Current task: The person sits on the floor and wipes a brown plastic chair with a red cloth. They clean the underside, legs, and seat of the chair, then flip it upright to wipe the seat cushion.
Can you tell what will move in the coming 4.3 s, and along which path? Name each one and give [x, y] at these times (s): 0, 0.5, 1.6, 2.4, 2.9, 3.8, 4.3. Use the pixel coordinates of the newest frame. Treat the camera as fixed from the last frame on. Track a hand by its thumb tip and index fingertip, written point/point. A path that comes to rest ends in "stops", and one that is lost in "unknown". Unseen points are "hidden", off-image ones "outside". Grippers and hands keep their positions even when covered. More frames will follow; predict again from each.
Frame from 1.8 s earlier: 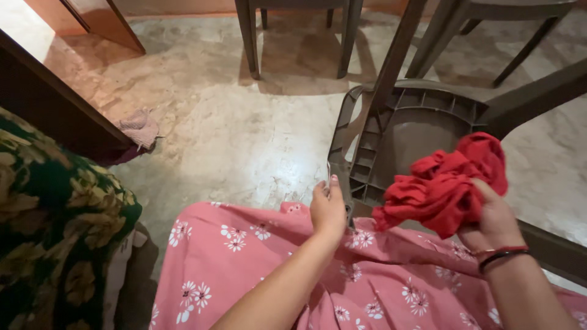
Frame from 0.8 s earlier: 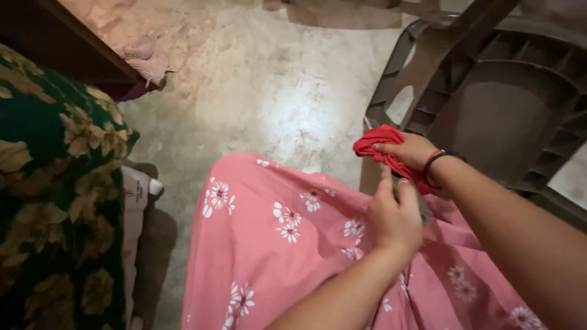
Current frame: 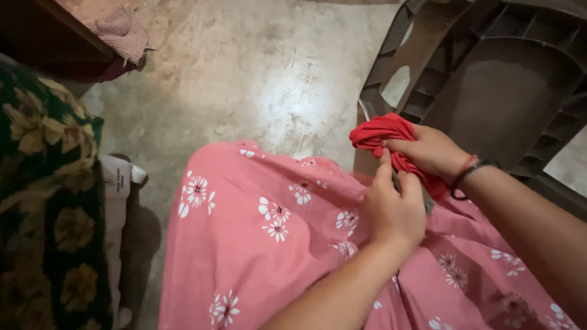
red cloth: [389, 141] [381, 129] [415, 183] [383, 129] [389, 132] [450, 208] outside
brown plastic chair: [504, 96] [488, 99] [509, 115] [486, 100] [490, 107] [557, 128] outside
left hand: [406, 174]/[384, 150] [402, 171]/[383, 147] [377, 151]/[371, 144] [381, 149]/[374, 144] [380, 147]/[370, 142] [365, 158]/[370, 161] [547, 178]/[483, 150]
right hand: [386, 142]/[376, 136] [377, 121]/[378, 126] [412, 166]/[400, 141] [383, 132]/[388, 133] [382, 137]/[377, 131] [456, 191]/[438, 171] outside/[581, 161]

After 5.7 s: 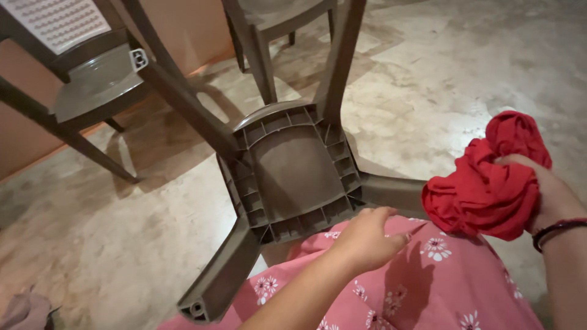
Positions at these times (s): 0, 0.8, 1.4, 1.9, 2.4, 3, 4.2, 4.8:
red cloth: [486, 183] [474, 188] [368, 240] [291, 274] [311, 215] [259, 268] [266, 268] [278, 242]
brown plastic chair: [293, 170] [289, 174] [244, 190] [207, 212] [193, 229] [205, 224] [213, 239] [218, 246]
left hand: [405, 240]/[390, 209] [393, 242]/[379, 215] [336, 234]/[327, 232] [260, 274]/[249, 276] [265, 268]/[249, 252] [285, 297]/[285, 278] [290, 305]/[297, 285] [291, 291]/[290, 271]
right hand: [502, 159]/[494, 156] [491, 164]/[479, 162] [370, 215]/[362, 221] [293, 246]/[285, 253] [308, 202]/[302, 199] [253, 271]/[255, 244] [270, 266]/[264, 252] [283, 240]/[282, 231]

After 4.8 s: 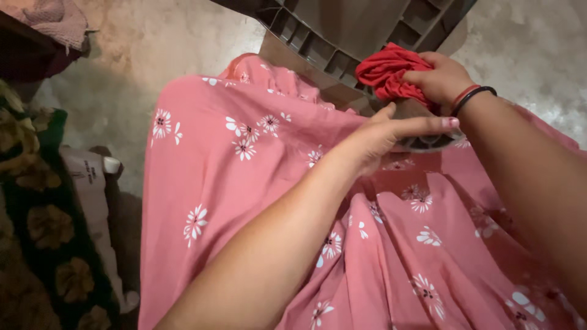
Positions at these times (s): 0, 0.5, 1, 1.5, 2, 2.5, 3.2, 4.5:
red cloth: [393, 73] [430, 66] [480, 87] [455, 99] [454, 105] [467, 114] [502, 159] [447, 98]
brown plastic chair: [353, 16] [352, 9] outside outside outside outside outside outside
left hand: [442, 129]/[409, 111] [444, 131]/[396, 115] [452, 128]/[399, 103] [465, 134]/[412, 98] [465, 137]/[409, 101] [466, 126]/[412, 97] [453, 114]/[418, 109] [397, 123]/[406, 119]
right hand: [404, 73]/[403, 62] [444, 71]/[456, 64] [492, 90]/[469, 85] [462, 83]/[440, 80] [447, 88]/[426, 82] [443, 111]/[420, 101] [517, 133]/[510, 119] [442, 117]/[483, 83]

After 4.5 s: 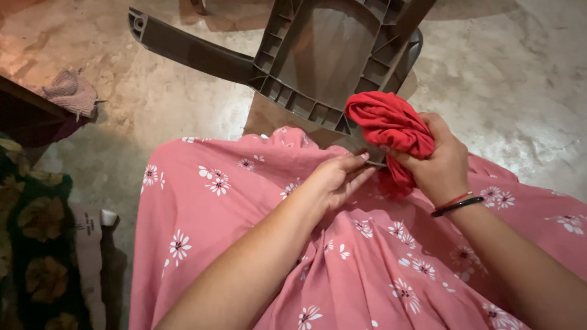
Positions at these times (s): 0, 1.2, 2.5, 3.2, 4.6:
red cloth: [391, 133] [458, 125] [467, 115] [473, 120] [485, 120]
brown plastic chair: [326, 53] [321, 51] [336, 35] [341, 28] [335, 38]
left hand: [363, 155]/[370, 152] [345, 158]/[353, 154] [361, 165]/[374, 131] [363, 148]/[382, 125] [357, 155]/[377, 128]
right hand: [390, 146]/[412, 121] [471, 114]/[475, 96] [505, 90]/[494, 76] [515, 94]/[499, 84] [528, 95]/[516, 81]

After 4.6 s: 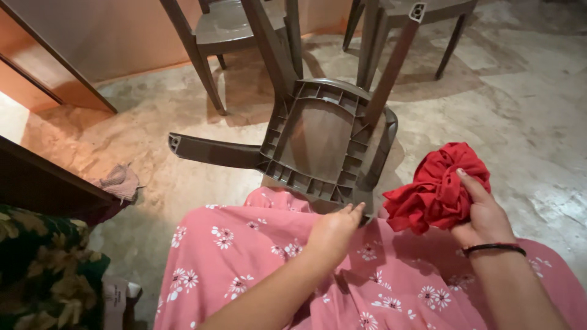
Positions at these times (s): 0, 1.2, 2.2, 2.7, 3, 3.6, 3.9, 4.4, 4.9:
red cloth: [438, 190] [510, 192] [282, 206] [284, 210] [308, 197] [314, 209] [303, 201] [279, 215] [321, 221]
brown plastic chair: [318, 139] [341, 142] [334, 150] [339, 149] [347, 152] [361, 153] [364, 158] [359, 164] [367, 163]
left hand: [347, 224]/[360, 201] [433, 231]/[427, 206] [291, 197]/[268, 175] [292, 203]/[268, 180] [316, 188]/[294, 164] [324, 196]/[311, 178] [306, 185]/[290, 174] [262, 191]/[266, 189] [301, 195]/[308, 195]
right hand: [462, 170]/[453, 160] [549, 173]/[536, 162] [408, 242]/[419, 216] [429, 220]/[430, 213] [460, 218]/[463, 212] [494, 212]/[500, 199] [404, 211]/[415, 201] [301, 224]/[305, 221] [340, 219]/[325, 221]

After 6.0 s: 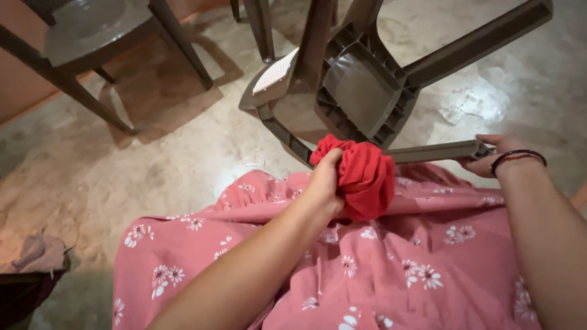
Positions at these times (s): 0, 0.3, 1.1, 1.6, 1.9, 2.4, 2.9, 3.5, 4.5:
red cloth: [360, 176] [350, 175] [346, 153] [340, 139] [341, 137] [332, 136] [338, 140] [369, 134] [387, 141]
brown plastic chair: [353, 92] [356, 91] [370, 84] [377, 74] [369, 83] [372, 92] [388, 77] [416, 86] [431, 85]
left hand: [343, 150]/[359, 152] [332, 149]/[348, 149] [327, 118]/[345, 122] [324, 104]/[338, 107] [324, 103]/[338, 104] [319, 104]/[329, 105] [325, 109]/[336, 111] [362, 102]/[376, 109] [378, 115]/[390, 116]
right hand: [480, 138]/[474, 143] [501, 135]/[477, 136] [513, 117]/[508, 125] [361, 33]/[411, 14] [353, 9]/[407, 19] [400, 19]/[417, 35] [495, 34]/[504, 27] [547, 78]/[559, 74] [429, 111]/[420, 118]

